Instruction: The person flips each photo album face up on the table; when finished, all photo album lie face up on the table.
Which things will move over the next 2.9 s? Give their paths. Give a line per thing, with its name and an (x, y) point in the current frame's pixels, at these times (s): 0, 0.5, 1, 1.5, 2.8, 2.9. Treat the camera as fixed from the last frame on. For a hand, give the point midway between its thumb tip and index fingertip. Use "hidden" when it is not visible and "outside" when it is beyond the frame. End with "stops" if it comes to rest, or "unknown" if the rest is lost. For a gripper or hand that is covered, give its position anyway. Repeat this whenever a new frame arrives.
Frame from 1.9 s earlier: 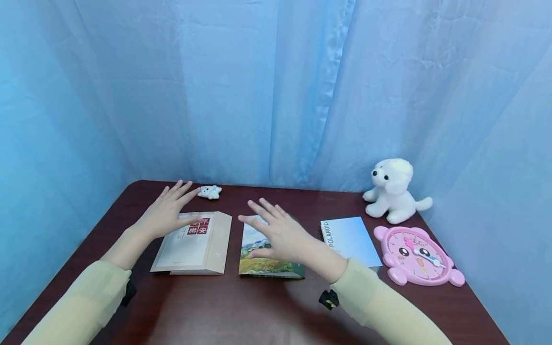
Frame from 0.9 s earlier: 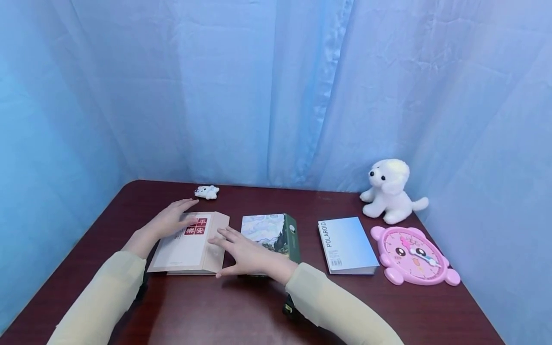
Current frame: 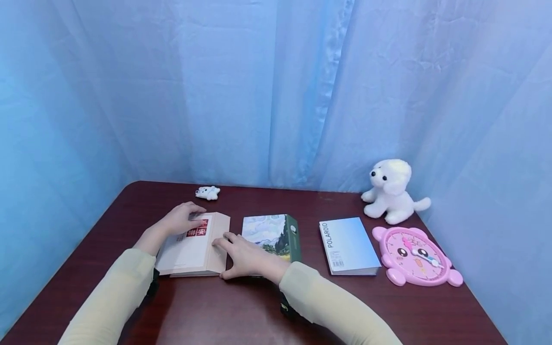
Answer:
beige photo album with red characters: (192, 244) (195, 243) (199, 241) (202, 236) (209, 209) (212, 209)
left hand: (211, 215) (217, 213) (214, 208) (213, 203) (208, 180) (209, 179)
right hand: (221, 258) (226, 253) (226, 243) (223, 238) (217, 228) (217, 228)

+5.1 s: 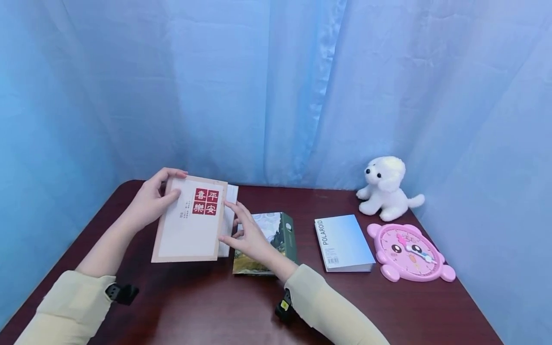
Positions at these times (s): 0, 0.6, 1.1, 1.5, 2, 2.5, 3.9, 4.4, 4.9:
beige photo album with red characters: (195, 218) (192, 227) (189, 236) (184, 241) stops
left hand: (191, 182) (186, 194) (187, 206) (185, 212) (187, 216) (185, 217) (244, 209) (266, 211) (278, 218)
right hand: (227, 218) (220, 230) (219, 239) (217, 245) (217, 246) (216, 248) (266, 242) (286, 251) (291, 257)

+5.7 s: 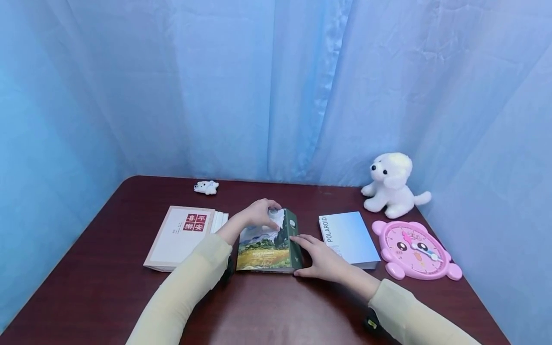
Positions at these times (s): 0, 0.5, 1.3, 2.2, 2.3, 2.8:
green photo album with landscape painting: (269, 241) (270, 240) (273, 238) (278, 230) (279, 228) (286, 218)
left hand: (286, 218) (286, 214) (291, 206) (284, 196) (284, 195) (282, 189)
right hand: (295, 253) (294, 250) (294, 248) (294, 239) (294, 237) (294, 232)

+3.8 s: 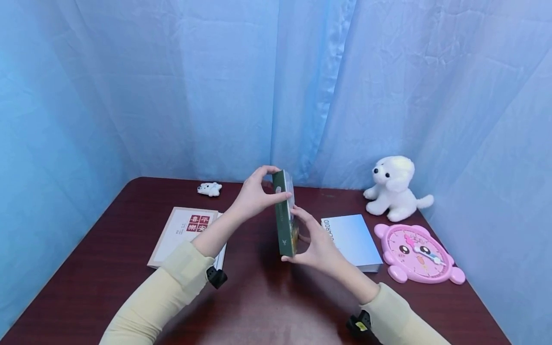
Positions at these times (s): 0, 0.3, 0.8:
left hand: (289, 182) (287, 183) (277, 181)

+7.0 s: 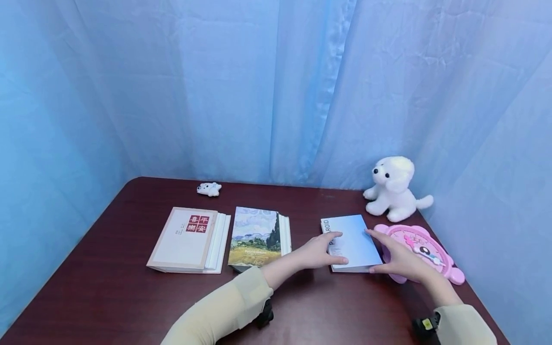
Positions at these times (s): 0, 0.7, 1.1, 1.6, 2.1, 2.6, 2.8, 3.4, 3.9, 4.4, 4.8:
blue Polaroid photo album: (351, 243) (351, 242) (349, 239) (345, 235) (338, 233) (330, 230) (328, 229) (329, 217) (328, 215) (331, 217) (332, 224)
left hand: (348, 245) (345, 247) (343, 243) (340, 238) (338, 224) (330, 214) (328, 214) (326, 206) (323, 206) (320, 209) (319, 215)
right hand: (369, 248) (368, 245) (366, 241) (362, 237) (357, 233) (344, 229) (342, 229) (339, 227) (343, 220) stops

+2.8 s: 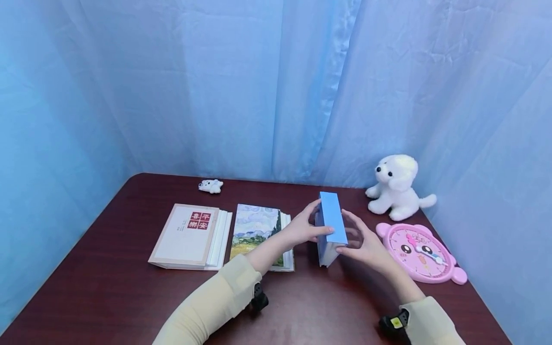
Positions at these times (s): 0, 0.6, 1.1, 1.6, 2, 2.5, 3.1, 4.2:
blue Polaroid photo album: (330, 227) (331, 215) (331, 214) (333, 216) (334, 223) (333, 229) (332, 236) (333, 241)
left hand: (330, 212) (329, 205) (325, 204) (323, 208) (321, 214) (318, 216) (311, 226) (310, 234)

